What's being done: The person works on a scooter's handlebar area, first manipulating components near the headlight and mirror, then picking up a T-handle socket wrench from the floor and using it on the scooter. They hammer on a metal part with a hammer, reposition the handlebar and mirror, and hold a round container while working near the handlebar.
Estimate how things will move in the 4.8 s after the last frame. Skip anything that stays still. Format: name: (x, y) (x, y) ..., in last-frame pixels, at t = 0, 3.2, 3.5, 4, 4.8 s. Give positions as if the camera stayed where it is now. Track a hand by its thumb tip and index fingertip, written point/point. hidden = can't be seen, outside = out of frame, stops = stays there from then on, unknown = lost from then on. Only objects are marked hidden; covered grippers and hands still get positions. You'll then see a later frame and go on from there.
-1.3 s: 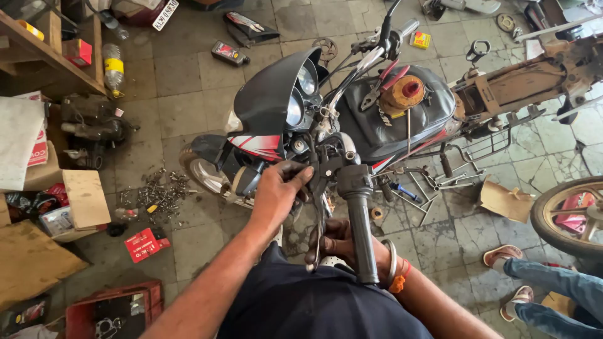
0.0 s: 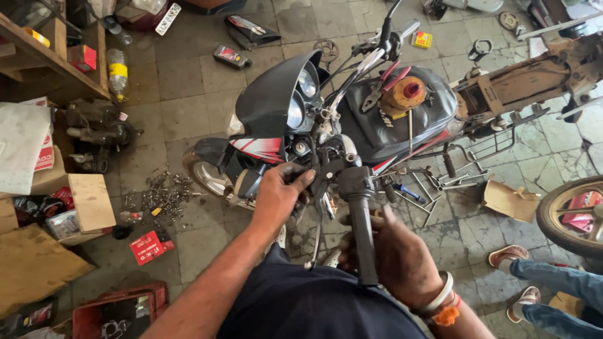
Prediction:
motorcycle handlebar with mirror and headlight cowl: (326, 121) (397, 85) (345, 139) stops
green-handled screwdriver: hidden (511, 72) (428, 157) (366, 183) (358, 149)
left hand: (314, 173)/(313, 179) (339, 253)/(356, 254) (360, 163)/(344, 135) (327, 179)/(324, 164) (281, 178)/(276, 166)
right hand: (373, 215)/(345, 224) (504, 95)/(503, 92) (434, 170)/(438, 170) (383, 195)/(398, 186) (433, 121)/(441, 114)

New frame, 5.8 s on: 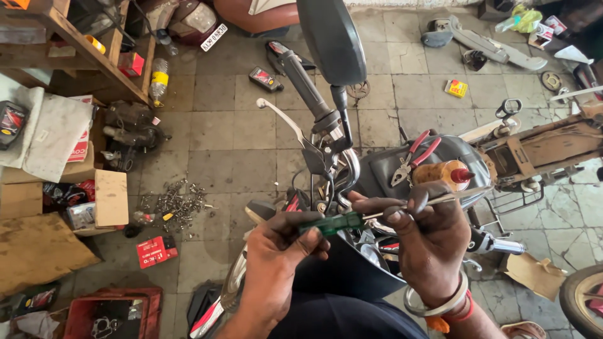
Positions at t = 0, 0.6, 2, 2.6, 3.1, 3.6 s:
motorcycle handlebar with mirror and headlight cowl: (366, 226) (366, 226) (366, 205) stops
green-handled screwdriver: (382, 214) (393, 213) (382, 122) (376, 115) (376, 118) hidden
left hand: (316, 231)/(318, 220) (344, 265)/(347, 264) (332, 134)/(328, 124) (329, 136)/(328, 120) (328, 135)/(327, 119) (320, 155)/(331, 117)
right hand: (398, 207)/(409, 204) (372, 244)/(373, 237) (363, 129)/(398, 104) (375, 131)/(365, 117) (381, 130)/(364, 137) (361, 118)/(356, 129)

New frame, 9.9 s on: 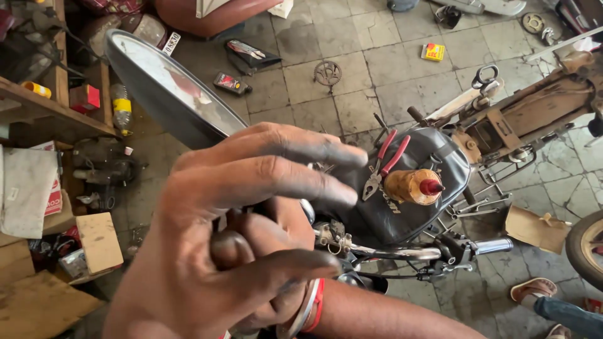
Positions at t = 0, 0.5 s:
left hand: (336, 260)/(338, 192) (225, 238)/(269, 245)
right hand: (211, 270)/(202, 249) (219, 297)/(204, 268)

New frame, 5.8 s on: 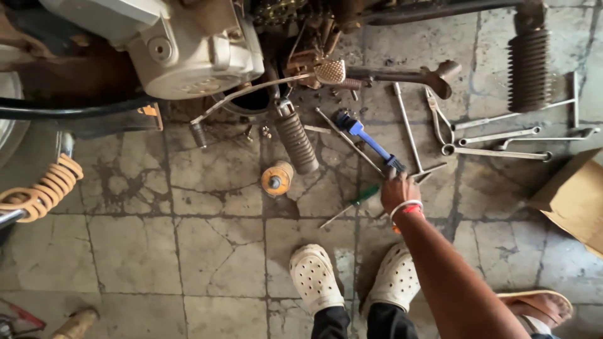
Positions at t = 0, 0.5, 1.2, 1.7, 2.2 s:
metal T-handle socket wrench: (358, 151) (370, 160) outside outside outside
right hand: (388, 184)/(393, 168) (383, 191)/(393, 184) outside outside outside

